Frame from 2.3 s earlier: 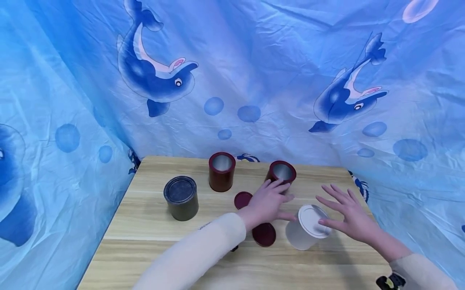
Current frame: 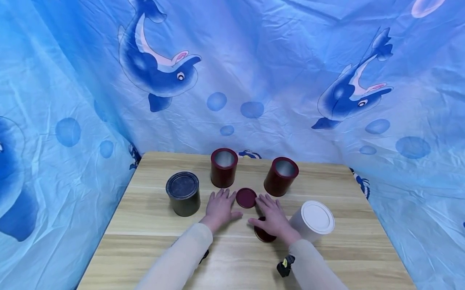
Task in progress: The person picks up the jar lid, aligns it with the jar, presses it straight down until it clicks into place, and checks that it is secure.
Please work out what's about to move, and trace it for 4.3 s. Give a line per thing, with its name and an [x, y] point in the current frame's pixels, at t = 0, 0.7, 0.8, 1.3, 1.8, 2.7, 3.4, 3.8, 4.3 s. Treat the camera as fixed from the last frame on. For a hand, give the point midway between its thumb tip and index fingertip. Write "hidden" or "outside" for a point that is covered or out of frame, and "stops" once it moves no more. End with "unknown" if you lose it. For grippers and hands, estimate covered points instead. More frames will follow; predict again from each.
dark red round jar lid: [246, 198] [246, 198] [246, 198] [245, 199] [244, 203] [244, 205] [244, 208] stops

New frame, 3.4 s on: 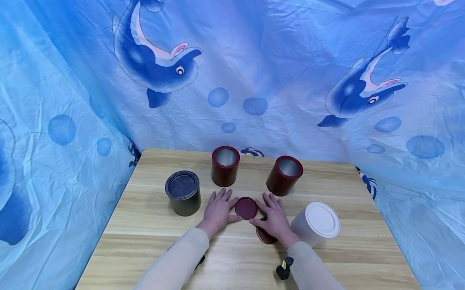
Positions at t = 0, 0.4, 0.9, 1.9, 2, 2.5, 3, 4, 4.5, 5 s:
dark red round jar lid: [246, 208] [245, 208] [245, 209] [248, 202] [249, 201] [249, 197] [244, 189] [232, 172] [229, 163] [226, 158]
left hand: [236, 211] [236, 212] [236, 211] [238, 205] [238, 204] [238, 198] [234, 190] [222, 172] [219, 164] [215, 158]
right hand: [249, 212] [249, 213] [248, 213] [252, 207] [253, 207] [254, 201] [249, 194] [236, 175] [233, 165] [230, 159]

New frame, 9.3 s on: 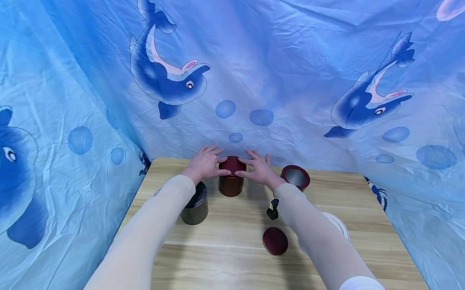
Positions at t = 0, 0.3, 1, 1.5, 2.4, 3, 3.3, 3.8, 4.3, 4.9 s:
right hand: [233, 166] [233, 166] [232, 166] [232, 166] [240, 172] [246, 192] [250, 202] [255, 215] [260, 225] [264, 245]

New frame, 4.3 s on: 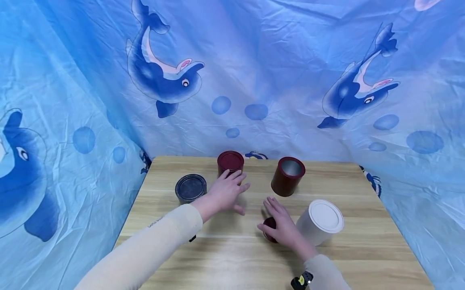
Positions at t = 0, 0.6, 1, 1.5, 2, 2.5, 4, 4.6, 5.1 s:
dark red round jar lid: [271, 230] [271, 230] [273, 229] [274, 228] [271, 229] [262, 228] [250, 226] stops
left hand: [244, 201] [246, 214] [250, 219] [259, 226] [263, 229] unknown
right hand: [258, 215] [262, 234] [268, 245] [271, 248] [271, 247] [262, 245] [258, 230] stops

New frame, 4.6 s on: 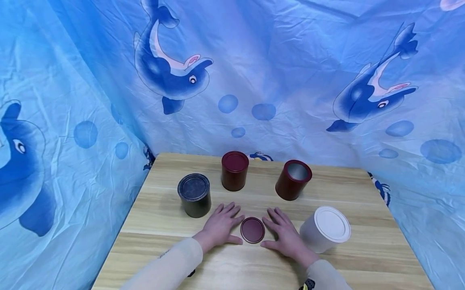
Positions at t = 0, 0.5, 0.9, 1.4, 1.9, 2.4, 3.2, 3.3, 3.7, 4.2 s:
dark red round jar lid: [252, 230] [253, 231] [253, 230] [253, 230] [253, 226] [254, 219] [260, 208] [262, 207] [268, 200] [276, 191]
left hand: [239, 232] [242, 232] [243, 232] [243, 231] [242, 228] [243, 220] [248, 208] [249, 206] [256, 199] [265, 190]
right hand: [259, 233] [256, 233] [256, 233] [256, 233] [257, 230] [258, 223] [265, 211] [267, 209] [273, 201] [281, 193]

